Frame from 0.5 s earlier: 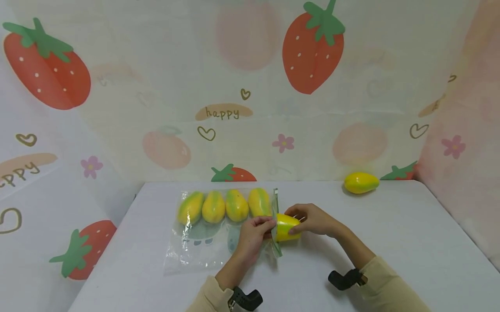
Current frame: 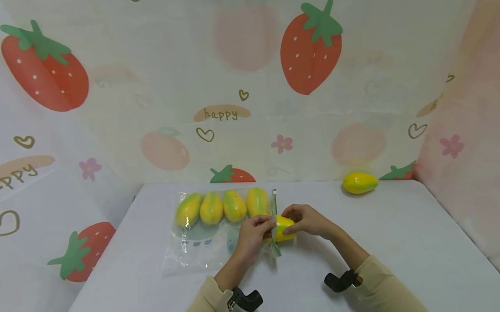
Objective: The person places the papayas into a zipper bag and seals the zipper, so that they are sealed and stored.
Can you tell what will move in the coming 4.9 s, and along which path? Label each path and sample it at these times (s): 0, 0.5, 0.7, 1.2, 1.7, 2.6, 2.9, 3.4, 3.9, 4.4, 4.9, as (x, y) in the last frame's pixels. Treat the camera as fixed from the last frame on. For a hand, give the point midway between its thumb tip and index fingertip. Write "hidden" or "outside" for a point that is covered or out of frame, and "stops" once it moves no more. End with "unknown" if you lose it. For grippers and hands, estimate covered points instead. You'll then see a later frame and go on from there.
yellow papaya: (280, 229) (275, 232) (273, 233) (246, 231) (239, 232) stops
right hand: (277, 219) (274, 222) (274, 222) (267, 227) (273, 220) (310, 189) (318, 184) (332, 179) (341, 178) (346, 180) (346, 180)

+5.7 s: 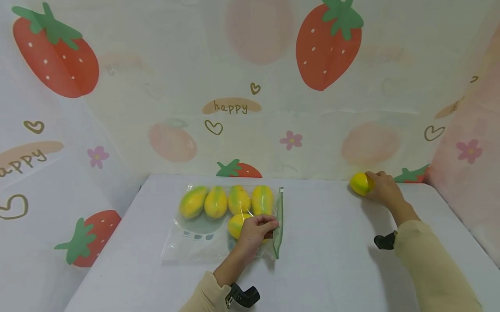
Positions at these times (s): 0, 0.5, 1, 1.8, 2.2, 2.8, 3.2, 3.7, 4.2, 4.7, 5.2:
yellow papaya: (364, 185) (359, 189) (355, 196) (339, 205) (332, 207) (319, 210) (311, 213) (304, 218) (297, 224) (291, 232) (284, 231)
right hand: (356, 182) (350, 186) (344, 191) (332, 200) (325, 202) (313, 204) (305, 207) (298, 211) (290, 217) (282, 223) (276, 224)

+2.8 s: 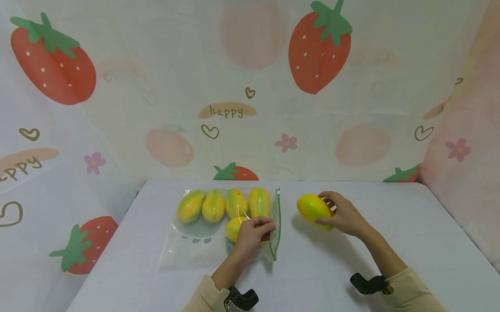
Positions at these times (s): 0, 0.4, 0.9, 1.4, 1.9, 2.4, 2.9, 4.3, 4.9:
yellow papaya: (315, 211) (307, 214) (301, 218) (294, 225) (288, 233) (281, 232) (279, 232) (247, 233) (247, 234)
right hand: (309, 205) (302, 208) (295, 212) (287, 218) (279, 225) (274, 225) (279, 225) (268, 227) (281, 209)

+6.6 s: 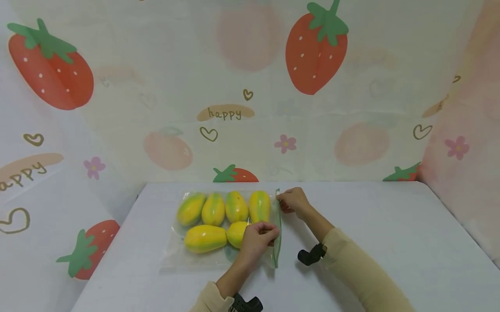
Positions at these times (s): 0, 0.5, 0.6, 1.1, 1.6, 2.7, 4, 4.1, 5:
left hand: (274, 224) (277, 232) (278, 234) (278, 246) (283, 259) (269, 181) stops
right hand: (273, 196) (272, 192) (272, 192) (272, 192) (272, 191) (270, 188) (270, 184) stops

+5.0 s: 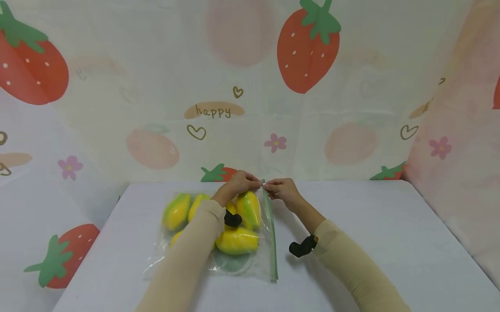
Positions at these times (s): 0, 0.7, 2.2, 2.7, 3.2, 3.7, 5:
right hand: (260, 184) (259, 184) (264, 218) (267, 244) (269, 267) (272, 269) (280, 235)

